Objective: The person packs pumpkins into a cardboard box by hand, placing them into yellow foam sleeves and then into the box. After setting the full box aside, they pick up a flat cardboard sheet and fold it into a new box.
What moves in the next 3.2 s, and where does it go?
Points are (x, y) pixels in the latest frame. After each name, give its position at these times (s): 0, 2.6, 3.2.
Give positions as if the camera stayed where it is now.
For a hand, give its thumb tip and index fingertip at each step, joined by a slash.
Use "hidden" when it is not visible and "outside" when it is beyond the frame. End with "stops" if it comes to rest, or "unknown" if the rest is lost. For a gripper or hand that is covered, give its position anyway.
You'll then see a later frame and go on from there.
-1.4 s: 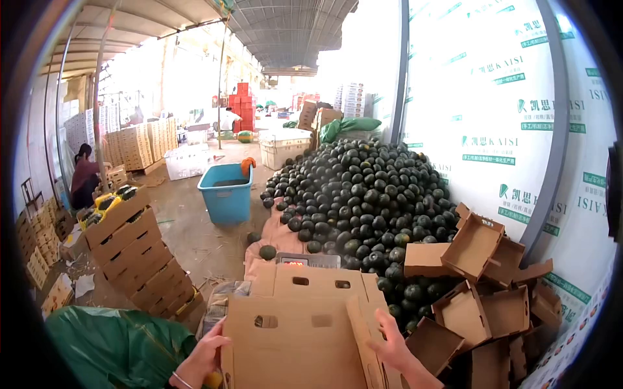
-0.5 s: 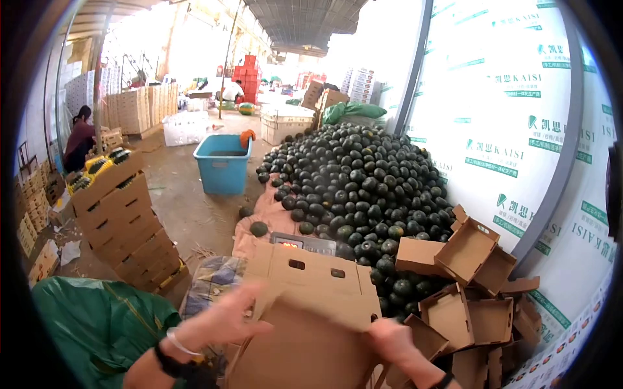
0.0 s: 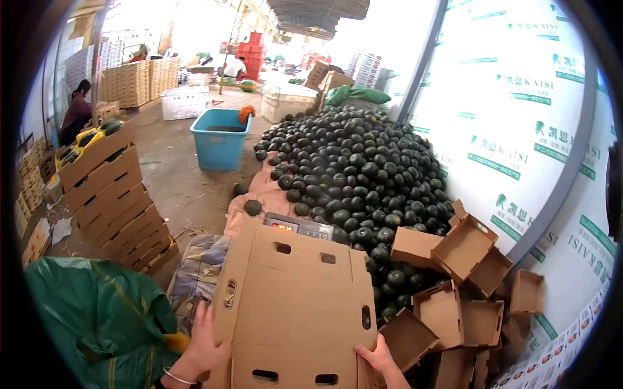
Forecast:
brown cardboard tray box: (297, 313) hidden (350, 279)

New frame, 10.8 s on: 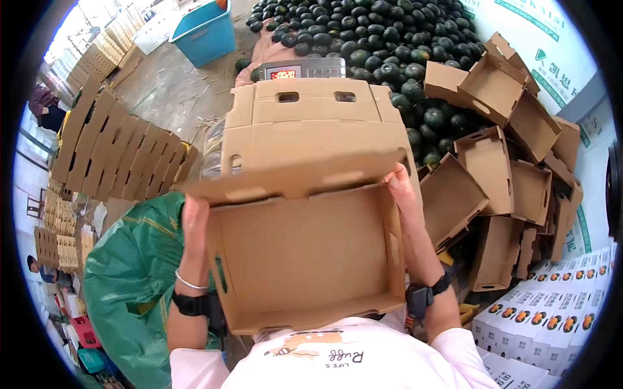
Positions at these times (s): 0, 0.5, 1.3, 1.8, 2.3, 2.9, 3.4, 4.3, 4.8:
brown cardboard tray box: (302, 251) (309, 253) hidden hidden hidden (572, 158) stops
brown cardboard tray box: (311, 131) (311, 131) (310, 172) (308, 172) (354, 132) (407, 87) (300, 222) (528, 91) (528, 87)
brown cardboard tray box: hidden hidden hidden (228, 270) (228, 270) (228, 270) (228, 270) (228, 270) (290, 176)
left hand: (189, 194)/(210, 203) (263, 204)/(255, 190) (262, 240)/(226, 207) (223, 211)/(210, 204) unknown
right hand: (391, 174)/(375, 166) (353, 193)/(353, 190) (378, 214)/(390, 179) (397, 187)/(391, 173) unknown

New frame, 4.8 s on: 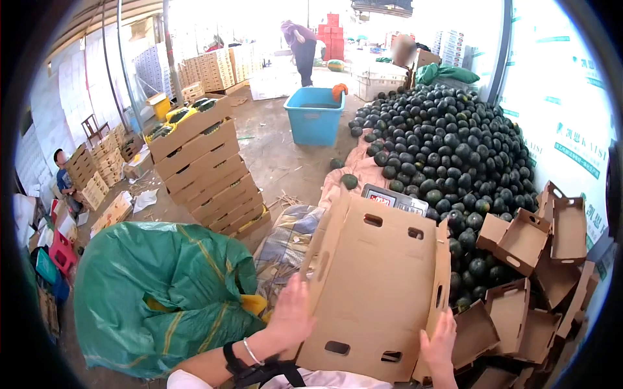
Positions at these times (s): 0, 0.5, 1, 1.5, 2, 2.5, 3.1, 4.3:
brown cardboard tray box: (375, 287) (382, 292) (370, 287) (416, 261) (364, 331) (356, 353) (581, 260) hidden
brown cardboard tray box: hidden (413, 284) (413, 284) (413, 284) (413, 284) (413, 284) (413, 284) (347, 297)
left hand: (321, 318)/(308, 284) (316, 294)/(312, 288) (304, 326)/(302, 319) (335, 303)/(343, 284) (306, 273)/(316, 270) (322, 309)/(331, 293) (309, 300)/(304, 280) (293, 357)/(290, 347)
right hand: (422, 333)/(443, 311) (460, 314)/(462, 313) (427, 335)/(433, 327) (431, 321)/(432, 315) (440, 308)/(431, 297) (405, 321)/(406, 314) (450, 336)/(461, 328) (424, 353)/(422, 343)

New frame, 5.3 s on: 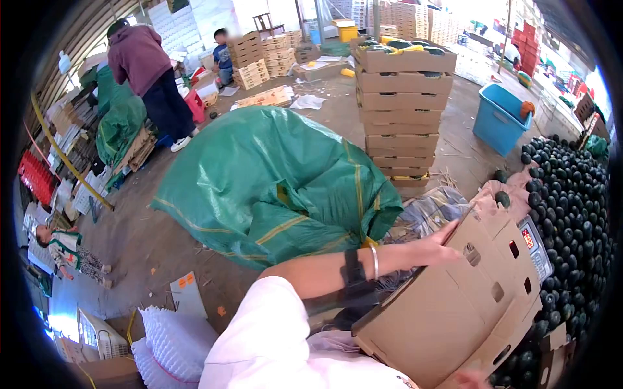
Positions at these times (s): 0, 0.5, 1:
brown cardboard tray box: (448, 311) (436, 342) (459, 348)
left hand: (461, 255)/(462, 223) (462, 266)/(463, 273) (487, 283)/(501, 264)
right hand: (463, 385)/(472, 370) (514, 359)/(501, 347) (504, 373)/(508, 370)

